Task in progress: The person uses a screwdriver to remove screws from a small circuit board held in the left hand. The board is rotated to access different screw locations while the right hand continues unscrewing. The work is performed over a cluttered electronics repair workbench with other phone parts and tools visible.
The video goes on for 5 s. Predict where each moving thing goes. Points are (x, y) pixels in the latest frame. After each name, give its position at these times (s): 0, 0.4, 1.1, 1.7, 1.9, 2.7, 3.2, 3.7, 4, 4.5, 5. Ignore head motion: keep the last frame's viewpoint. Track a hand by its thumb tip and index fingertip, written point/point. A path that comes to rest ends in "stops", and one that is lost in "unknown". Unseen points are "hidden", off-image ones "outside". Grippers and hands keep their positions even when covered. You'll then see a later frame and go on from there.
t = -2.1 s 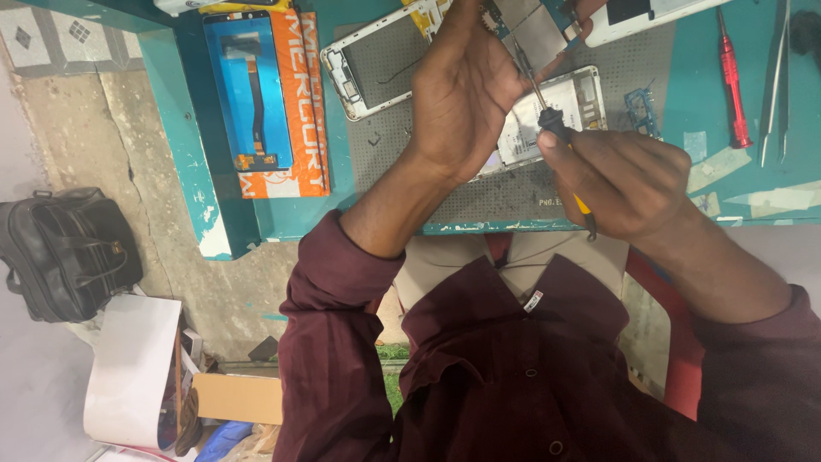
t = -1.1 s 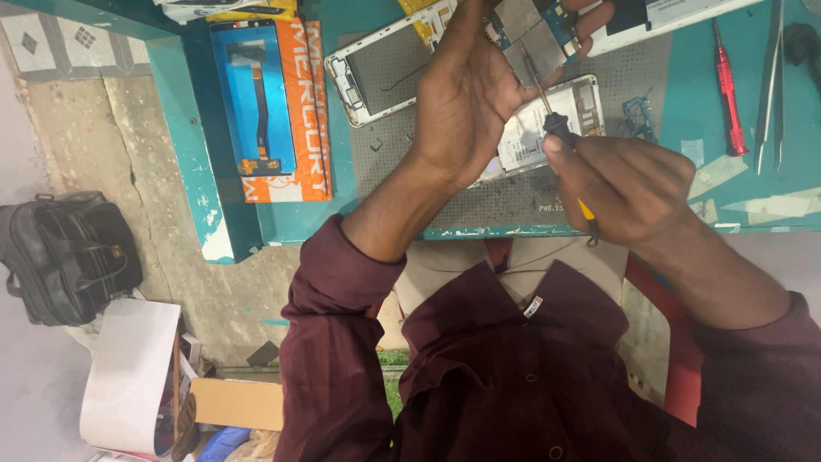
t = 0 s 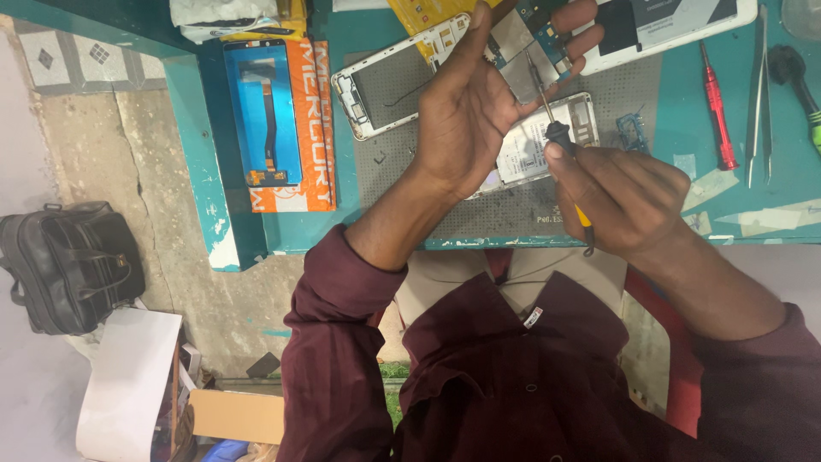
blue circuit board with silver shields: (529, 54) (526, 52) (512, 43) (461, 143) (461, 147) (461, 158) (459, 162) (457, 166) (469, 163) (466, 162) (459, 166)
black and yellow screwdriver: (561, 140) (560, 139) (544, 128) (546, 178) (545, 196) (511, 214) (504, 220) (505, 223) (504, 227) (499, 232) (496, 234)
left hand: (470, 22)/outside (474, 21)/outside outside (383, 122)/(461, 89) (384, 133)/(462, 96) (393, 148)/(460, 115) (394, 156)/(457, 121) (392, 152)/(453, 121) (399, 155)/(464, 120) (388, 157)/(460, 115) (380, 162)/(454, 125)
right hand: (571, 165)/(553, 144) (572, 166)/(553, 142) (553, 152)/(539, 129) (545, 188)/(545, 175) (540, 196)/(540, 186) (524, 228)/(504, 217) (512, 227)/(496, 225) (511, 233)/(499, 228) (509, 237)/(497, 232) (504, 244)/(491, 235) (499, 244)/(489, 236)

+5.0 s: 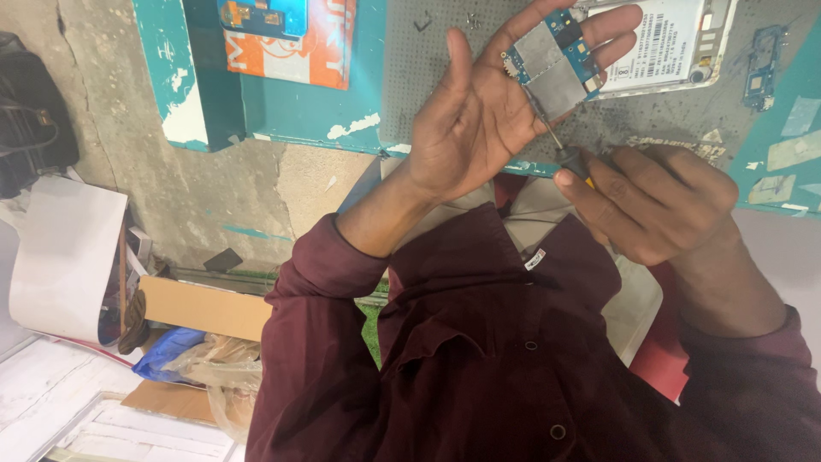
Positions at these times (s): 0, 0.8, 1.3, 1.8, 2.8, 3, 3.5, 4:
black and yellow screwdriver: (573, 164) (587, 155) (589, 155) (583, 164) stops
left hand: (449, 38)/(564, 1) (438, 33)/(557, 4) (438, 40)/(558, 5) (435, 42)/(550, 12) (426, 42)/(545, 12) (431, 38)/(546, 11) (434, 48)/(537, 27) (437, 45)/(546, 11)
right hand: (572, 177)/(563, 165) (591, 162)/(580, 165) (595, 163)/(581, 161) (586, 168)/(579, 173) stops

